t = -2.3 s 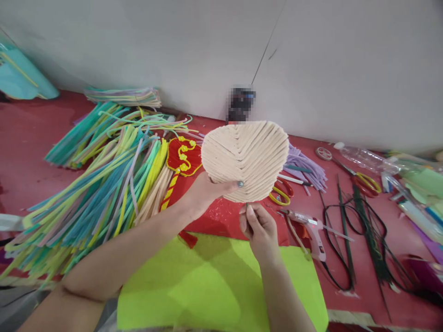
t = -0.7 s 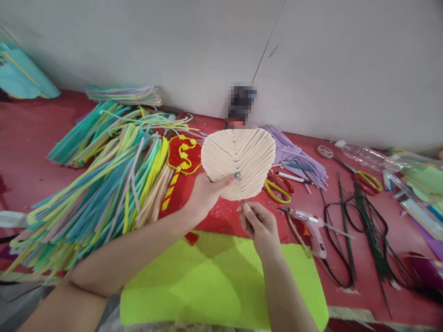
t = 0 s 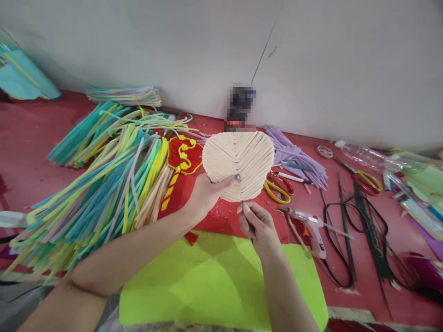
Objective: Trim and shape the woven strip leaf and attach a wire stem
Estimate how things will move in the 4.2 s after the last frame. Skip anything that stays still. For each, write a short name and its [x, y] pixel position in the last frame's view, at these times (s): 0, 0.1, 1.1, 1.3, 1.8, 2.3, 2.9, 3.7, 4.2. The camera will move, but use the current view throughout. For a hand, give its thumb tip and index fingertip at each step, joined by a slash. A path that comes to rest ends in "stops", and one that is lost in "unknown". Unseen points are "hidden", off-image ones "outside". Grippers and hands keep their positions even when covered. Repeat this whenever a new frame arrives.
woven cream and lilac leaf with wire stem: [238, 164] [238, 164] [243, 161] [253, 164] [236, 163] [237, 165] [238, 166] [230, 158] [228, 157]
left hand: [240, 178]/[235, 169] [240, 178]/[236, 169] [235, 171]/[236, 161] [224, 162]/[237, 160] [235, 171]/[234, 163] [234, 172]/[233, 164] [235, 173]/[231, 162] [229, 166]/[225, 155] [227, 164]/[223, 154]
right hand: [244, 205]/[238, 213] [244, 205]/[238, 212] [250, 204]/[243, 209] [256, 204]/[251, 205] [247, 205]/[244, 207] [246, 204]/[243, 211] [245, 204]/[241, 211] [243, 202]/[235, 207] [240, 205]/[234, 215]

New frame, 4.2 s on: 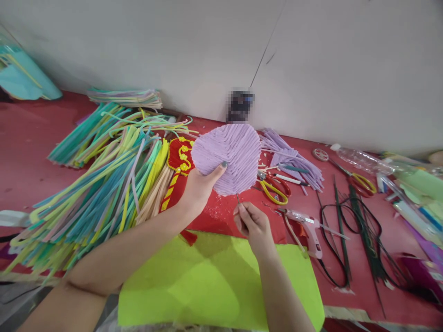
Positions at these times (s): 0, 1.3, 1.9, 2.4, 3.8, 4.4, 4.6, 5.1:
woven cream and lilac leaf with wire stem: [227, 159] [228, 166] [259, 158] [241, 166] [215, 174] stops
left hand: [226, 165]/[222, 156] [220, 185]/[220, 176] [197, 170]/[217, 173] [193, 169]/[216, 173] [216, 184]/[216, 179] stops
right hand: [238, 205]/[233, 215] [221, 215]/[219, 209] [233, 210]/[229, 205] [229, 214]/[225, 208] [218, 213]/[220, 216] stops

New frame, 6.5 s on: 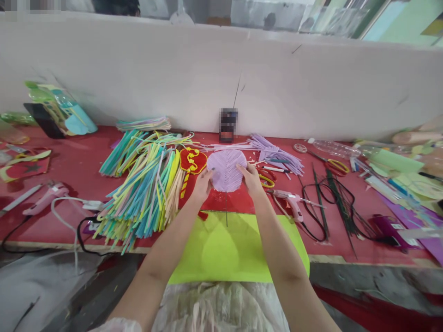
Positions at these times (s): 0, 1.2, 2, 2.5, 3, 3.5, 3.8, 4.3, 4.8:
woven cream and lilac leaf with wire stem: [226, 170] [231, 172] [226, 172] [227, 172] [226, 172] [229, 174] stops
left hand: [216, 171]/[216, 168] [225, 179]/[223, 175] [222, 178]/[220, 175] [222, 178]/[220, 175] [222, 178]/[220, 175] [225, 178]/[223, 176] [222, 177]/[221, 173] [224, 177]/[222, 174] [221, 175]/[222, 175]
right hand: [237, 166]/[235, 164] [248, 170]/[244, 168] [289, 205]/[294, 202] unknown

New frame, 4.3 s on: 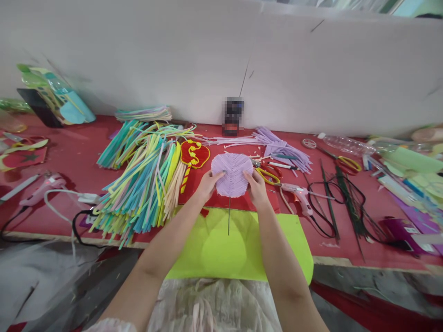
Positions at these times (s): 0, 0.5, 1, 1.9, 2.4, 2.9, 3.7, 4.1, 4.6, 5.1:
woven cream and lilac leaf with wire stem: [232, 174] [233, 171] [232, 164] [240, 160] [261, 156] [267, 155] [242, 162] [244, 162] stops
left hand: [226, 173]/[224, 169] [223, 170]/[224, 169] [228, 173]/[226, 170] [231, 178]/[228, 183] [236, 185]/[238, 187] [240, 194]/[247, 185] [243, 188]/[238, 192] stops
right hand: [244, 172]/[242, 170] [246, 171]/[244, 170] [240, 171]/[237, 173] [244, 170]/[242, 168] [263, 167]/[261, 163] [268, 167]/[265, 164] [247, 170]/[245, 171] stops

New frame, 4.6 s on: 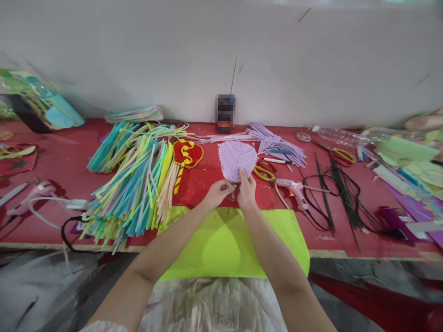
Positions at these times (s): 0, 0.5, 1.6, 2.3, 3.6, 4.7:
woven cream and lilac leaf with wire stem: [237, 160] [238, 160] [237, 159] [236, 159] [223, 157] [206, 157]
left hand: [237, 187]/[231, 190] [237, 187]/[231, 191] [235, 186]/[229, 190] [236, 187]/[232, 189] [217, 170]/[217, 167] [202, 163]/[202, 158]
right hand: [242, 169]/[239, 168] [242, 169]/[240, 168] [240, 169]/[237, 168] [240, 169]/[239, 168] [242, 167]/[245, 157] [237, 168]/[237, 168]

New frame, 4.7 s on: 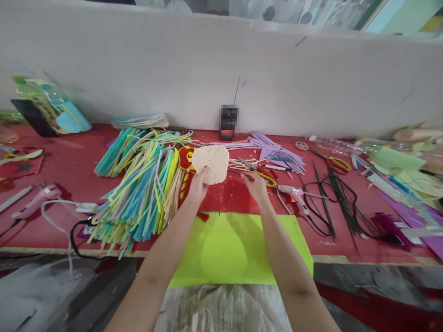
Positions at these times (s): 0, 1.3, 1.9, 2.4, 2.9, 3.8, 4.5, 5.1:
woven cream and lilac leaf with wire stem: [211, 163] [221, 140] [231, 144] [237, 150] [243, 144] [220, 141] [219, 144] [218, 151]
left hand: [207, 168]/[207, 163] [225, 149]/[223, 142] [227, 156]/[229, 151] [234, 159]/[235, 155] [234, 157]/[237, 146] [219, 148]/[221, 144] [219, 150]/[220, 145] [218, 155]/[218, 152]
right hand: [242, 174]/[241, 174] [241, 178]/[238, 181] [257, 173]/[255, 177] [255, 173]/[255, 177] [259, 172]/[257, 177] [237, 178]/[240, 187] [236, 179]/[239, 187] [233, 179]/[237, 187]

